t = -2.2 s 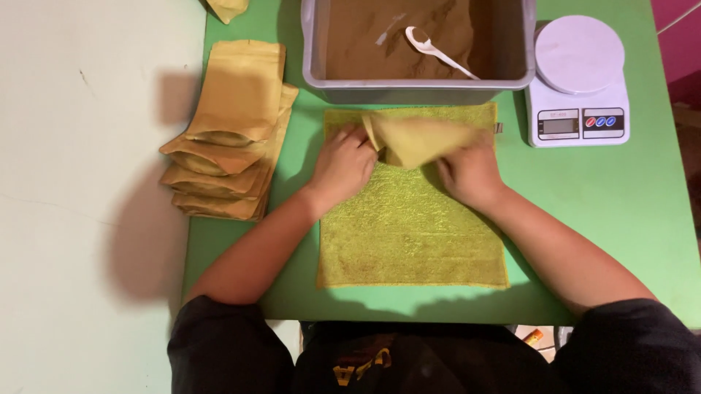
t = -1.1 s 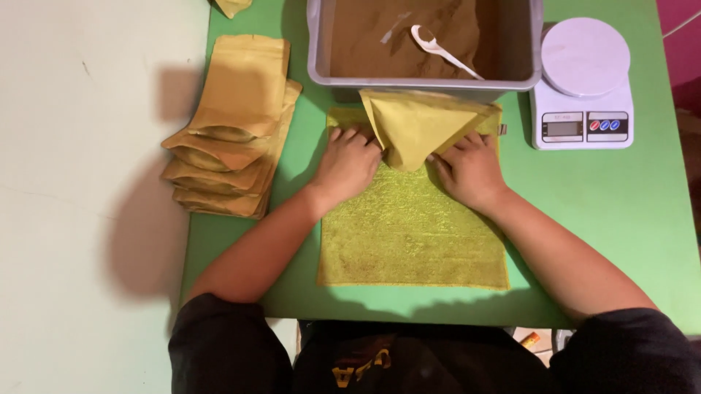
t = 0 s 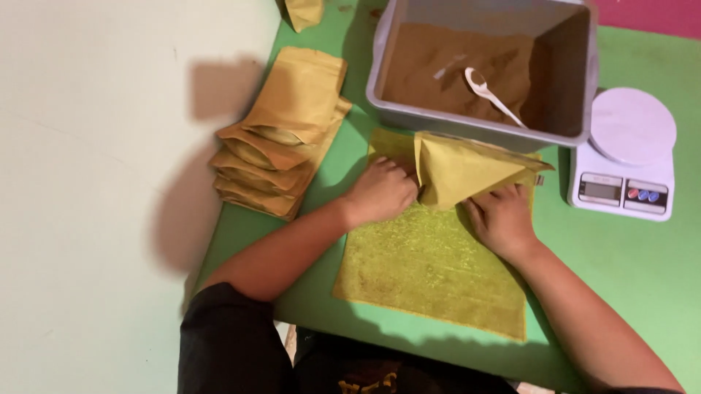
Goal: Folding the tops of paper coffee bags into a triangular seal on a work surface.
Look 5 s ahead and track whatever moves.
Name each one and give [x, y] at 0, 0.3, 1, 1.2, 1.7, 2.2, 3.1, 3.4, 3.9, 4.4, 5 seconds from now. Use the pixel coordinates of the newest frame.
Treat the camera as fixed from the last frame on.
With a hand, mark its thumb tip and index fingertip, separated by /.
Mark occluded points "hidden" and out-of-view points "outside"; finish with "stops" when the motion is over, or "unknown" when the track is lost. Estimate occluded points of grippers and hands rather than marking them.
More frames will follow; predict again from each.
tan paper coffee bag: [460, 170] [467, 167] [462, 165] [481, 198] [486, 208] [477, 192] [469, 182] [461, 181] [461, 182] [456, 177] [460, 168]
left hand: [416, 193]/[408, 194] [424, 188]/[420, 182] [417, 185]/[419, 174] [420, 184]/[421, 179] [419, 188]/[419, 184] [419, 184]/[417, 181] [413, 186]/[413, 180] stops
right hand: [466, 202]/[468, 198] [472, 198]/[472, 192] [465, 203]/[468, 201] [468, 200]/[477, 200] [434, 201]/[445, 208] [463, 191]/[467, 193] [460, 187]/[459, 182] [473, 193]/[471, 182] [466, 195]/[468, 191] [472, 201]/[478, 190] [467, 203]/[473, 194]

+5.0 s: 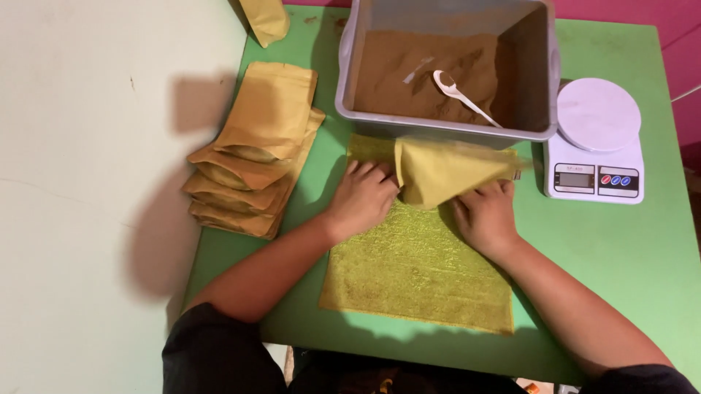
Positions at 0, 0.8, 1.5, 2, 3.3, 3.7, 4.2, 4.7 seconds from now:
tan paper coffee bag: [440, 171] [429, 182] [450, 184] [431, 170] [423, 207] [416, 199] [425, 199] [419, 192]
left hand: [393, 193]/[391, 189] [396, 198]/[397, 189] [395, 195]/[392, 190] [396, 194]/[394, 188] [391, 205]/[397, 195] [392, 211]/[390, 203] [394, 205]/[403, 190] [395, 209]/[389, 207]
right hand: [451, 205]/[456, 195] [449, 201]/[453, 200] [450, 200]/[449, 196] [446, 201]/[451, 197] [443, 214]/[449, 214] [445, 210]/[447, 206] [446, 210]/[449, 208] [442, 210]/[442, 208]

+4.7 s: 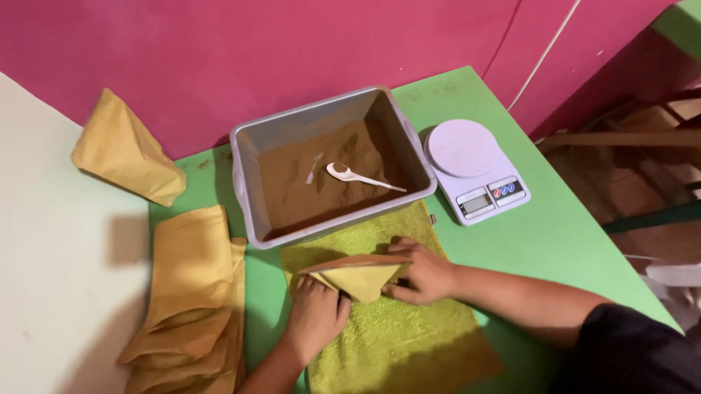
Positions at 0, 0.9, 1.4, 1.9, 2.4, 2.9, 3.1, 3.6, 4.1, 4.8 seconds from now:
tan paper coffee bag: [357, 275] [351, 268] [352, 265] [352, 260] [356, 258] [359, 254] [358, 257] [356, 255] [354, 255] [352, 261]
right hand: [379, 289]/[380, 284] [384, 299]/[402, 289] [386, 299]/[401, 290] [385, 291]/[396, 288] stops

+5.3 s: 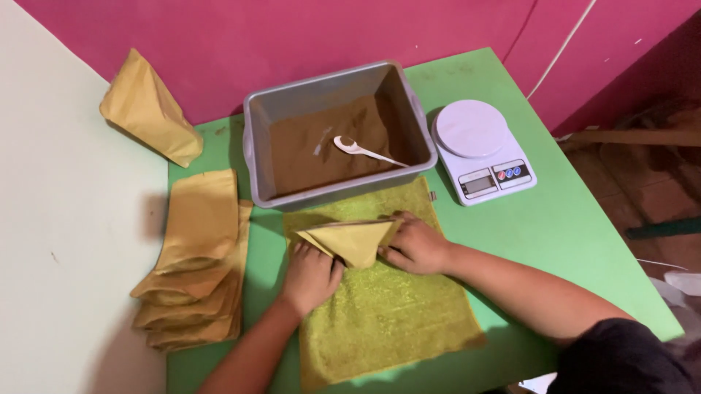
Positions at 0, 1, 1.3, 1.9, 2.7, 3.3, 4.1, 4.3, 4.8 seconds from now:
tan paper coffee bag: [353, 240] [357, 242] [367, 237] [364, 233] [376, 223] [382, 226] [384, 195] [450, 192] [434, 191]
left hand: [339, 263]/[332, 253] [336, 258]/[335, 247] [335, 258]/[336, 251] [329, 250]/[333, 240] [333, 254]/[333, 245] [333, 254]/[331, 247] [354, 279]/[322, 225] [356, 277]/[322, 224] [359, 260]/[320, 223]
right hand: [374, 248]/[393, 253] [378, 246]/[368, 240] [381, 240]/[372, 237] [389, 229]/[381, 228] [375, 230]/[371, 224] [391, 237]/[383, 227] [384, 231]/[388, 211] [400, 224]/[402, 207] [391, 232]/[393, 225]

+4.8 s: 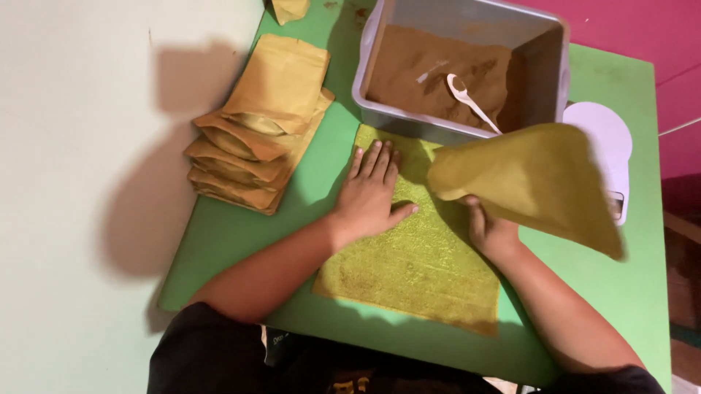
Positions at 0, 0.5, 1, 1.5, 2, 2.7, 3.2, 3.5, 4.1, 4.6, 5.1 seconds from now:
tan paper coffee bag: [526, 181] [460, 167] [466, 176] [459, 176] [452, 180] [438, 183] [439, 176] [433, 177] [434, 175] [437, 178] [441, 176]
right hand: [457, 198]/[460, 193] [444, 200]/[449, 187] [446, 206]/[458, 191] [441, 205]/[453, 208] [439, 209]/[449, 202] [440, 216]/[442, 203] [445, 211]/[444, 203] [443, 217]/[447, 212] [454, 214]/[451, 209] [472, 228]/[458, 213] [467, 213]/[464, 207]

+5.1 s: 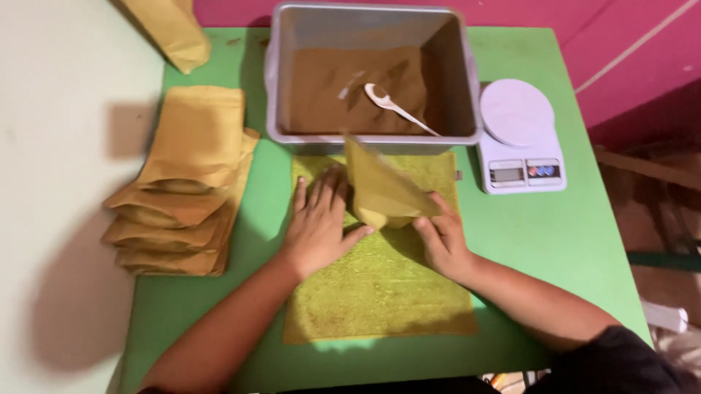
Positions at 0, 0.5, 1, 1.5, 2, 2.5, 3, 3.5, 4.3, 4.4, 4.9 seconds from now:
tan paper coffee bag: [383, 190] [403, 185] [411, 177] [411, 170] [420, 176] [441, 192] [464, 212] [409, 190] [427, 195] [413, 191] [424, 195]
left hand: [373, 229]/[346, 178] [370, 234]/[348, 201] [377, 240]/[337, 175] [377, 242]/[347, 177] [360, 255]/[351, 186] stops
right hand: [417, 221]/[414, 214] [394, 227]/[403, 215] [398, 216]/[407, 204] [408, 208]/[411, 197] [409, 212]/[413, 209] [411, 226]/[412, 216] [400, 224]/[406, 218] [398, 228]/[406, 224] [400, 231]/[407, 224] [402, 232]/[408, 225] [410, 238]/[420, 228]

